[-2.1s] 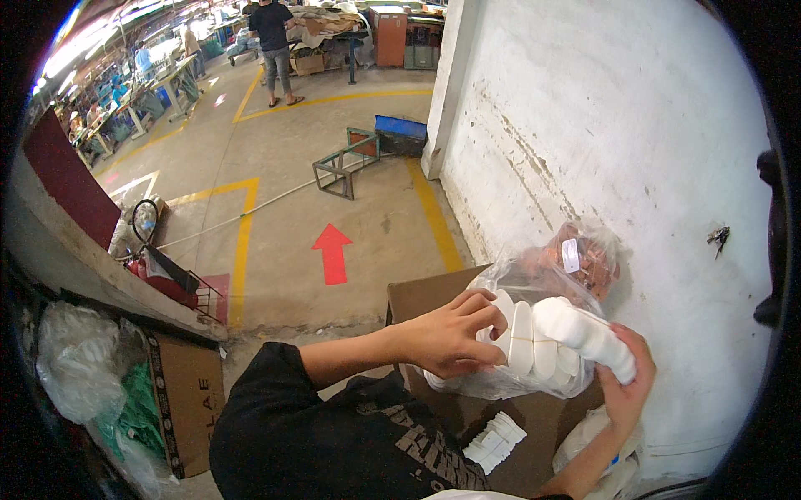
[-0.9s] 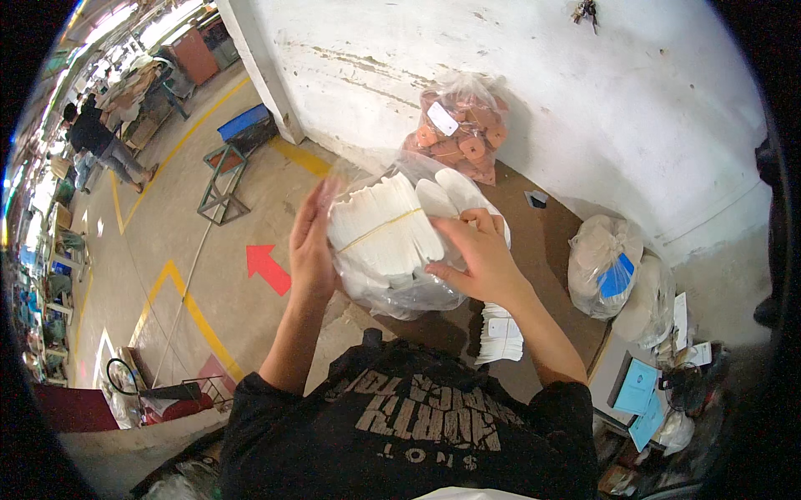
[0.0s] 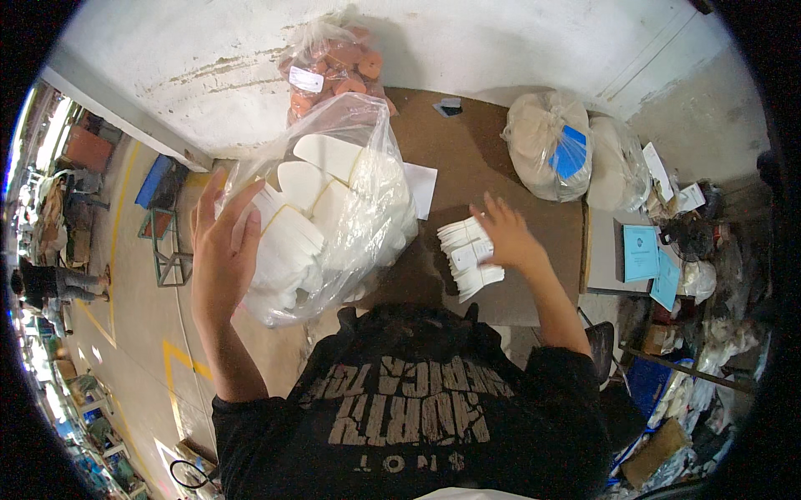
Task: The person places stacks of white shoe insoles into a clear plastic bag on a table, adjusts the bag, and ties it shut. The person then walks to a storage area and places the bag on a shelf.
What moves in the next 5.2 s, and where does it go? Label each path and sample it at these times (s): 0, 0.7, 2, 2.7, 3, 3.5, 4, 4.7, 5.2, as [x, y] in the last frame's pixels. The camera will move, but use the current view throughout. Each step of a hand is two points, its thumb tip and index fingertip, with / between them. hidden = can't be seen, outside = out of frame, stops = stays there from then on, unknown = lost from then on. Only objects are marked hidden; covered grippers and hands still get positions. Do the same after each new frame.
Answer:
clear plastic bag of white insoles: [325, 212] [319, 223] [295, 224] [270, 273] [275, 302] [309, 302] [318, 307] [311, 301] [319, 264]
banded stack of white insoles with a tag: [469, 256] [453, 254] [501, 177] [273, 268] [291, 300] [314, 296] [308, 309] [329, 325] [343, 239]
left hand: [251, 216]/[255, 186] [269, 211]/[269, 197] [220, 227]/[212, 209] [326, 356]/[330, 339] [331, 357]/[337, 344] [346, 339]/[341, 334] [346, 331]/[339, 335] [356, 348]/[346, 342] [350, 349]/[340, 344]
right hand: [482, 265]/[471, 206] [447, 276]/[450, 216] [534, 186]/[544, 146] [348, 237]/[246, 181] [349, 271]/[261, 239] [339, 285]/[270, 239] [357, 290]/[298, 259] [379, 314]/[312, 287] [350, 226]/[334, 218]

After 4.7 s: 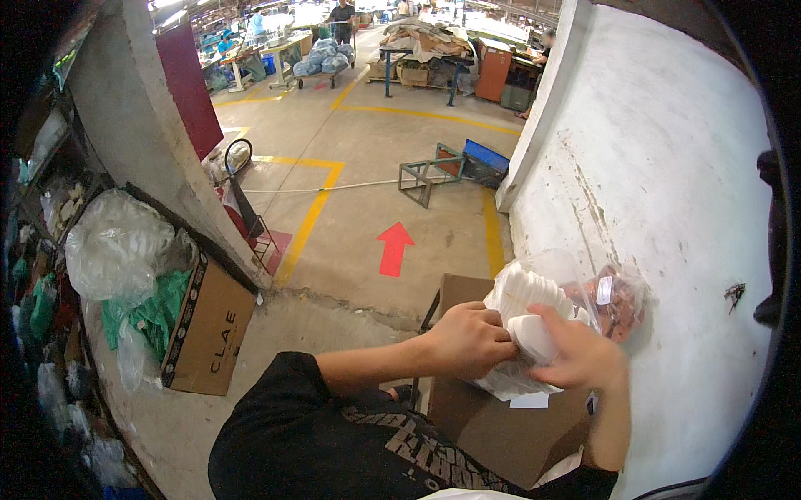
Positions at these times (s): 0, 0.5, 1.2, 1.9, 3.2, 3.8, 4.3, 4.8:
clear plastic bag of white insoles: [532, 327] [532, 330] [535, 329] [538, 324] [534, 366] [517, 379] [518, 395] [514, 418]
left hand: [493, 359]/[501, 352] [491, 355]/[497, 348] [502, 369]/[517, 358] [510, 358]/[523, 350] [556, 307]/[548, 299] [540, 333]/[532, 329] [545, 359]/[538, 352] [522, 400]/[521, 402]
right hand: [531, 368]/[539, 328] [550, 345]/[540, 335] [538, 334]/[533, 353] [528, 363]/[536, 353] [590, 381]/[591, 377] [495, 416]/[524, 371] [540, 385]/[546, 381] [535, 397]/[522, 410]

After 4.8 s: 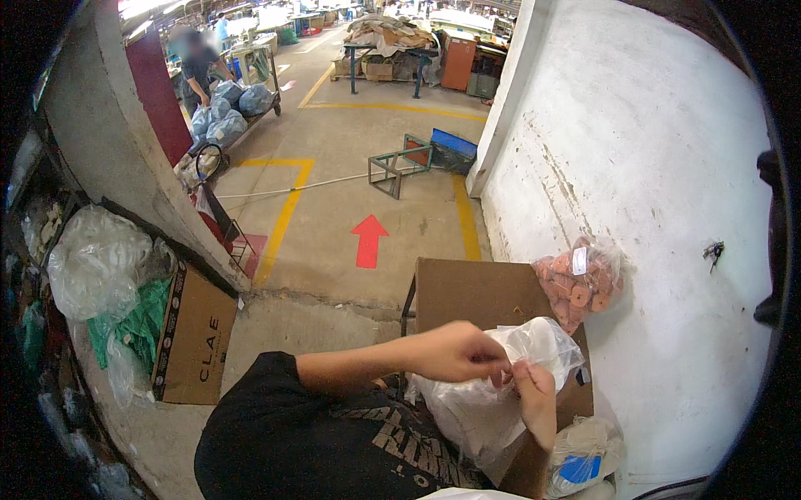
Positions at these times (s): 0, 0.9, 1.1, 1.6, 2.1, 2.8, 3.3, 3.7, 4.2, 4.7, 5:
clear plastic bag of white insoles: [498, 387] [454, 383] [453, 373] [451, 362] [457, 359] [459, 358] [462, 355] [462, 351] [458, 346] [476, 324] [481, 317]
left hand: [502, 366]/[502, 369] [465, 393]/[484, 356] [461, 380]/[481, 344] [509, 379]/[497, 363] [504, 361]/[491, 359] [516, 361]/[489, 363] [509, 356]/[492, 359] [506, 342]/[498, 352] [491, 318]/[479, 341] [507, 315]/[517, 306] [521, 317]/[540, 302]
right hand: [517, 364]/[506, 380] [517, 353]/[507, 389] [540, 339]/[526, 372] [556, 340]/[537, 334] [579, 368]/[552, 320] [557, 364]/[537, 312] [540, 364]/[544, 316] [481, 355]/[503, 336] [484, 346]/[494, 342] [515, 318]/[513, 326] [528, 323]/[526, 326]

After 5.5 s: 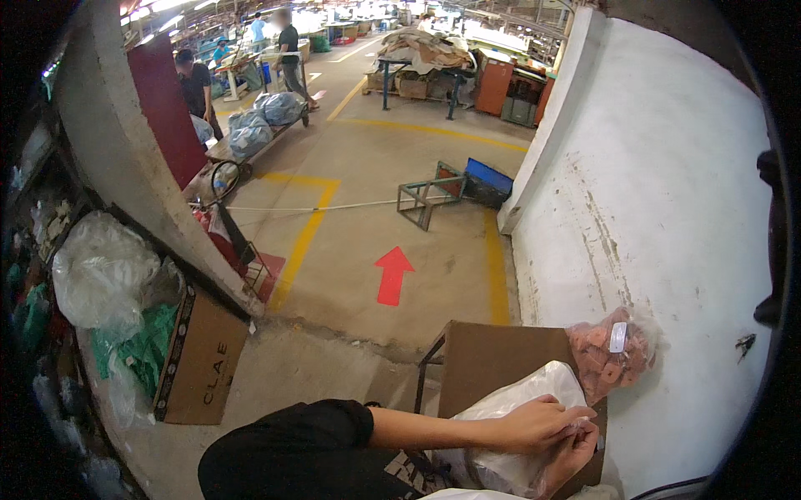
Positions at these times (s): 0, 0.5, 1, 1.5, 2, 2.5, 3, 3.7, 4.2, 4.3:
clear plastic bag of white insoles: [513, 427] [515, 441] [511, 448] [508, 454] [505, 455] [507, 454] [509, 458] [515, 468] [509, 463] [505, 470]
left hand: [570, 435]/[592, 411] [558, 435]/[584, 405] [553, 447]/[581, 420] [559, 446]/[575, 420] [548, 443]/[567, 431] [551, 437]/[549, 425] [550, 444]/[548, 437] [552, 409]/[544, 405] [527, 434]/[522, 433] [527, 439]/[522, 440]
right hand: [576, 423]/[572, 425] [575, 431]/[564, 434] [578, 435]/[568, 434] [563, 444]/[561, 435] [562, 443]/[565, 437] [559, 448]/[565, 446] [556, 451]/[562, 449] [549, 469]/[562, 467] [514, 468]/[527, 464] [513, 477]/[524, 473]

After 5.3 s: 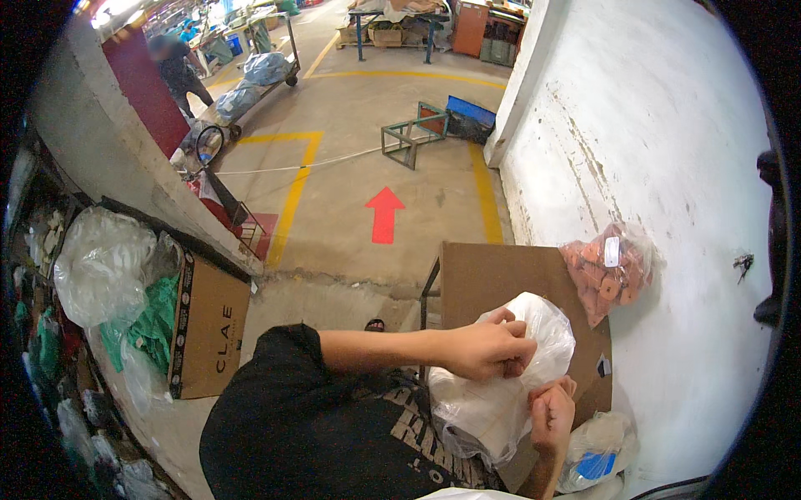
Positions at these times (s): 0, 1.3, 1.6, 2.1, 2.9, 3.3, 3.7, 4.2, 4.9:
clear plastic bag of white insoles: [498, 375] [503, 376] [502, 372] [500, 371] [501, 376] [503, 378] [501, 377] [488, 359] [397, 337]
left hand: [511, 375]/[514, 370] [533, 373]/[558, 341] [538, 382]/[564, 352] [526, 365]/[538, 353] [529, 373]/[532, 363] [531, 378]/[534, 366] [528, 371]/[528, 359] [479, 327]/[473, 322] [318, 329]/[323, 332]
right hand: [531, 402]/[534, 407] [534, 376]/[534, 376] [529, 373]/[529, 376] [539, 368]/[541, 366] [540, 378]/[541, 375] [535, 383]/[540, 379] [532, 381]/[533, 384] [559, 378]/[564, 369] [470, 305]/[463, 317]

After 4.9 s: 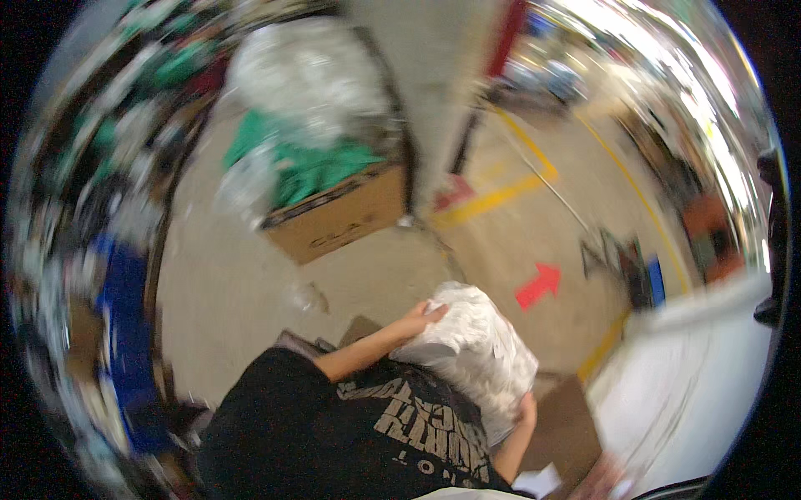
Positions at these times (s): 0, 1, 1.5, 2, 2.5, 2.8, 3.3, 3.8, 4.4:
clear plastic bag of white insoles: [473, 356] [402, 271] [314, 280] [222, 297] [140, 303] [117, 284] [71, 234] [86, 252] [113, 220]
left hand: [445, 302]/[433, 301] [337, 313]/[344, 318] [265, 353]/[281, 352] [166, 344]/[174, 343] [136, 295]/[141, 302] [107, 281]/[110, 287] [54, 241]/[51, 246] [95, 263]/[89, 269] [161, 277]/[164, 284]
right hand: [529, 383]/[513, 385] [447, 213]/[454, 220] [327, 199]/[334, 198] [247, 235]/[251, 241] [210, 215]/[214, 222] [232, 226]/[235, 233] [204, 227]/[208, 232] [202, 236]/[208, 241] [217, 263]/[222, 270]

